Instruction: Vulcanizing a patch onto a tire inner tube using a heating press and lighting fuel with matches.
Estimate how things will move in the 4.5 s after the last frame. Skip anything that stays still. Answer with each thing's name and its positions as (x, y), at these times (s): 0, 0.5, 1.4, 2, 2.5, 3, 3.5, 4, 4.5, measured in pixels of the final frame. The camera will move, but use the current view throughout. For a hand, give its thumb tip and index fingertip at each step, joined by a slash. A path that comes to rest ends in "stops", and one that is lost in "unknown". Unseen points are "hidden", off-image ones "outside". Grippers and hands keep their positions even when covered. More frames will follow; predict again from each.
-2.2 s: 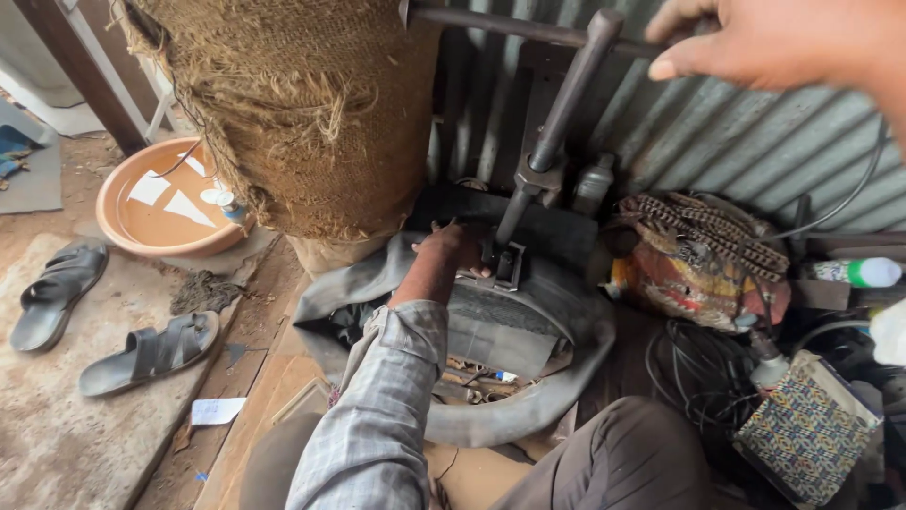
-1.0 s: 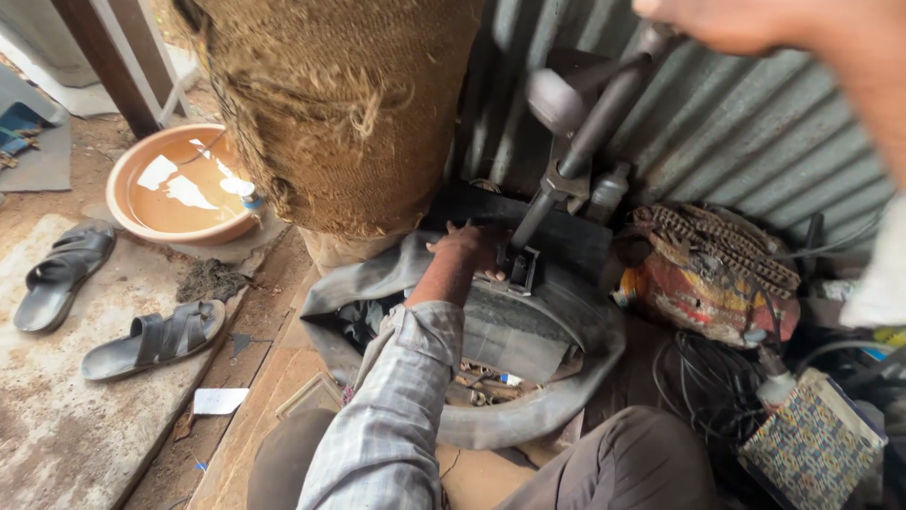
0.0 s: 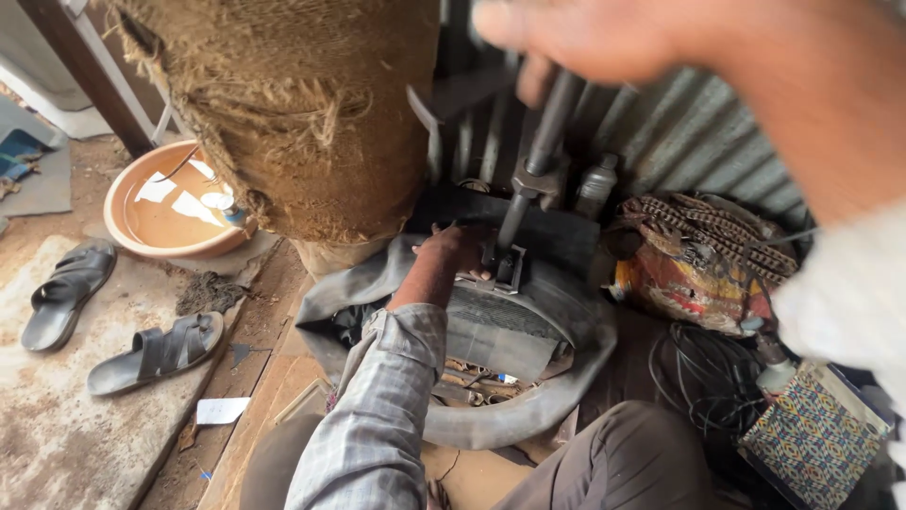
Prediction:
steel press screw with T-handle: (563, 85) (558, 77) (558, 77) (558, 77) (558, 77) (562, 50) (578, 52) stops
right hand: (502, 26)/(526, 52) (747, 100)/(734, 113) (491, 330)/(500, 315) (481, 326)/(482, 324) (487, 322)/(491, 325) (606, 23)/outside (669, 72)/outside (660, 111)/(659, 1) (577, 1)/(589, 30)

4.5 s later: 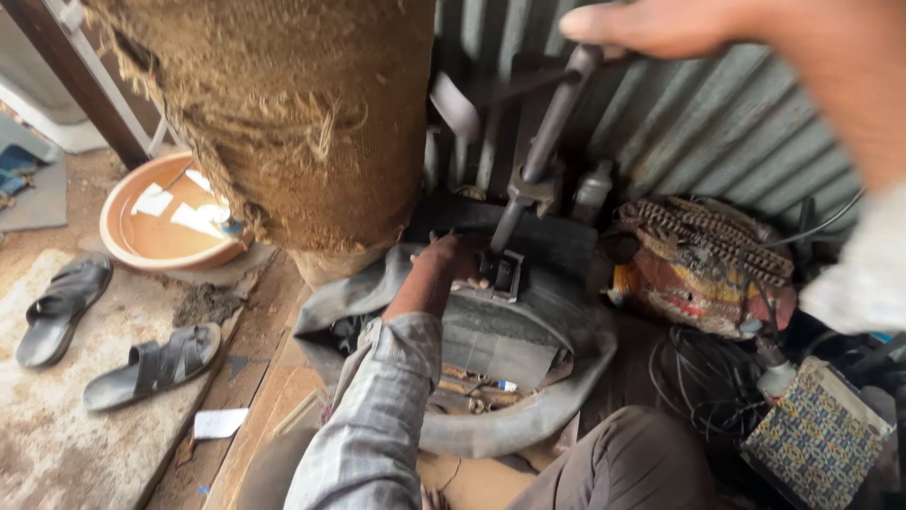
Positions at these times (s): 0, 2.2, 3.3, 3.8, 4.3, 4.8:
steel press screw with T-handle: (578, 74) (563, 95) (571, 80) (567, 89) (569, 86) (573, 85)
right hand: (575, 26)/(587, 52) (564, 81)/(571, 72) (616, 53)/(650, 61) (554, 104)/(593, 102) (632, 44)/(644, 60) (624, 108)/(635, 64)

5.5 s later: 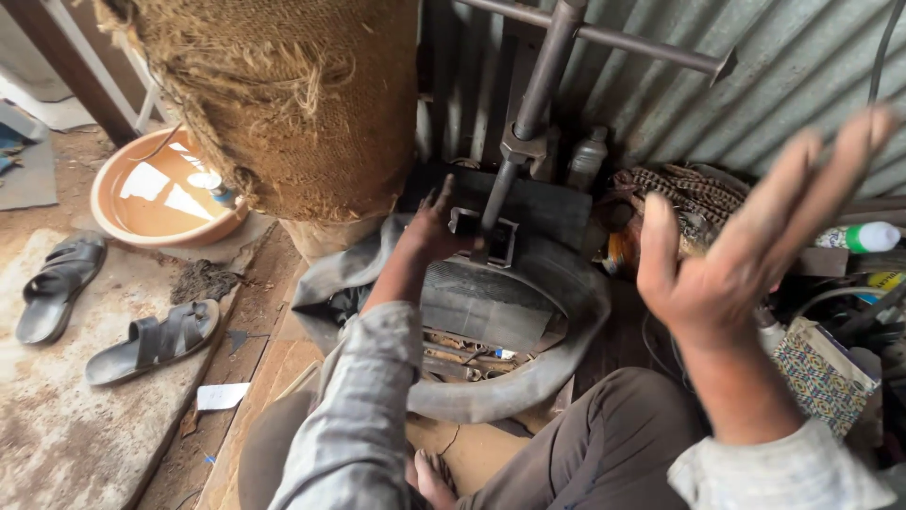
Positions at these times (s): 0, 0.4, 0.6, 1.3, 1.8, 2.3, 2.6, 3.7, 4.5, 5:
steel press screw with T-handle: (562, 31) (562, 31) (562, 31) (562, 31) (562, 31) (562, 31) (556, 35) (558, 25) (556, 39) (550, 51)
left hand: (477, 244)/(443, 171) (436, 278)/(392, 209) (436, 295)/(395, 226) (451, 278)/(422, 200) (444, 296)/(423, 238) (572, 223)/(578, 182) (672, 140)/(707, 55) (552, 142)/(524, 124) (429, 23)/outside (550, 8)/outside
right hand: (648, 209)/(788, 134) (616, 273)/(691, 242) (590, 281)/(647, 249) (580, 286)/(634, 253) (579, 284)/(628, 249) outside outside outside (663, 64)/(675, 56) (654, 109)/(665, 113)

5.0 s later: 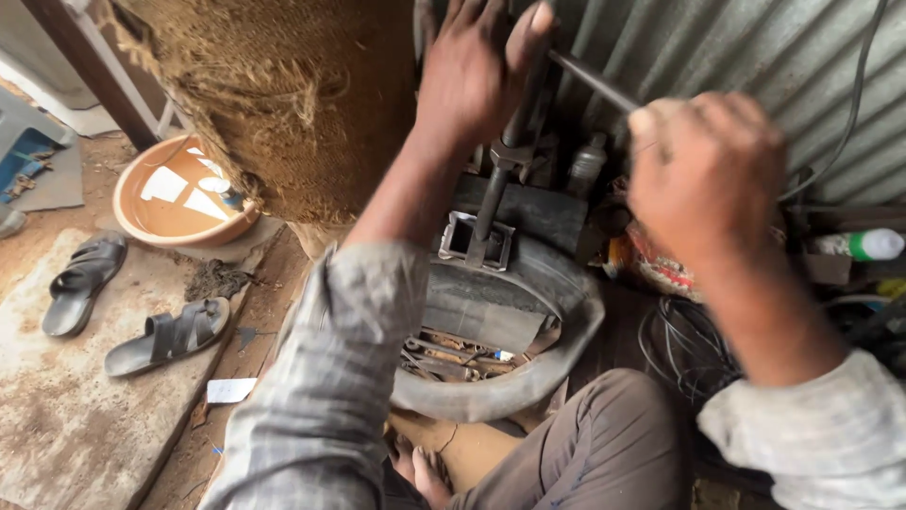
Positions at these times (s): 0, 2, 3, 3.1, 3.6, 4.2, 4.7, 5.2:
steel press screw with T-handle: (539, 57) (542, 89) (534, 29) (547, 46) (540, 47) (527, 52) (528, 67) (526, 75)
left hand: (539, 16)/outside (316, 465)/(316, 441) (324, 311)/(273, 190) (475, 163)/(451, 61) (520, 97)/(507, 35) outside (649, 80)/(652, 23) (685, 77)/(685, 40)
right hand: (638, 113)/(650, 117) (616, 81)/(610, 91) (567, 13)/(555, 35) outside/(545, 18) outside/(547, 14) (595, 65)/(609, 34) (496, 3)/outside (431, 39)/(452, 20)

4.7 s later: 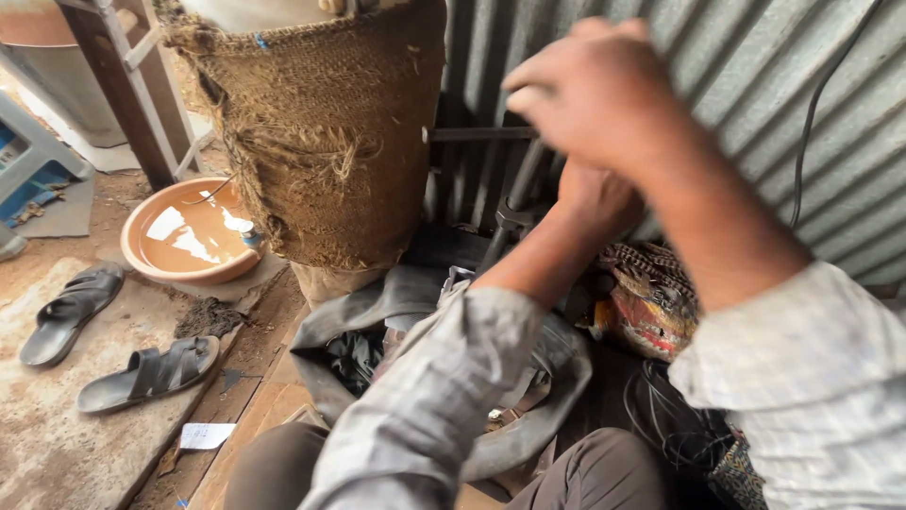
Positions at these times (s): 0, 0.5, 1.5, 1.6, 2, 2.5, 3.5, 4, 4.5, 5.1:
steel press screw with T-handle: (535, 147) (535, 154) (572, 153) (574, 148) (553, 125) (570, 124) (565, 138) (564, 158) stops
left hand: (636, 167)/(638, 124) (666, 167)/(665, 138) (610, 246)/(597, 233) (585, 247)/(571, 240) (548, 141)/(522, 173) (563, 130)/(531, 130) unknown
right hand: (515, 101)/(516, 86) (458, 121)/(476, 108) (565, 111)/(554, 117) (586, 114)/(577, 117) (583, 104)/(585, 107) (590, 97)/(587, 113) (651, 180)/(656, 176) (621, 267)/(627, 257) (564, 225)/(570, 219) (573, 218)/(583, 210)

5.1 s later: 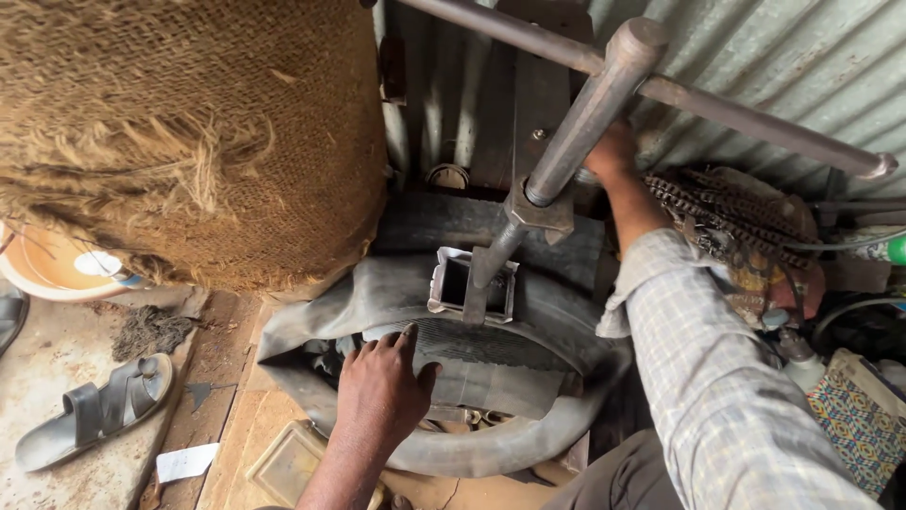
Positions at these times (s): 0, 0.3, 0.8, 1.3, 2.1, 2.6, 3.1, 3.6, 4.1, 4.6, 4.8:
grimy plastic fuel bottle: hidden hidden hidden (617, 134) outside (448, 469) (450, 460) (447, 444) (451, 442) (451, 451) (448, 453)
left hand: (435, 368)/(410, 318) (436, 367)/(411, 316) (437, 370)/(413, 318) (441, 353)/(417, 316) (497, 485)/(469, 437) (456, 436)/(433, 430) (458, 419)/(431, 413) (458, 411)/(426, 399) (458, 409)/(437, 402) (463, 415)/(440, 405) (456, 420)/(442, 413)
right hand: (576, 128)/(588, 113) (578, 129)/(602, 104) (574, 116)/(587, 95) (681, 82)/(725, 52) (491, 474)/(514, 421) (453, 462)/(458, 414) (599, 124)/(592, 101) (537, 93)/(535, 80) (682, 17)/(691, 17) outside/(801, 23) outside/(890, 49)

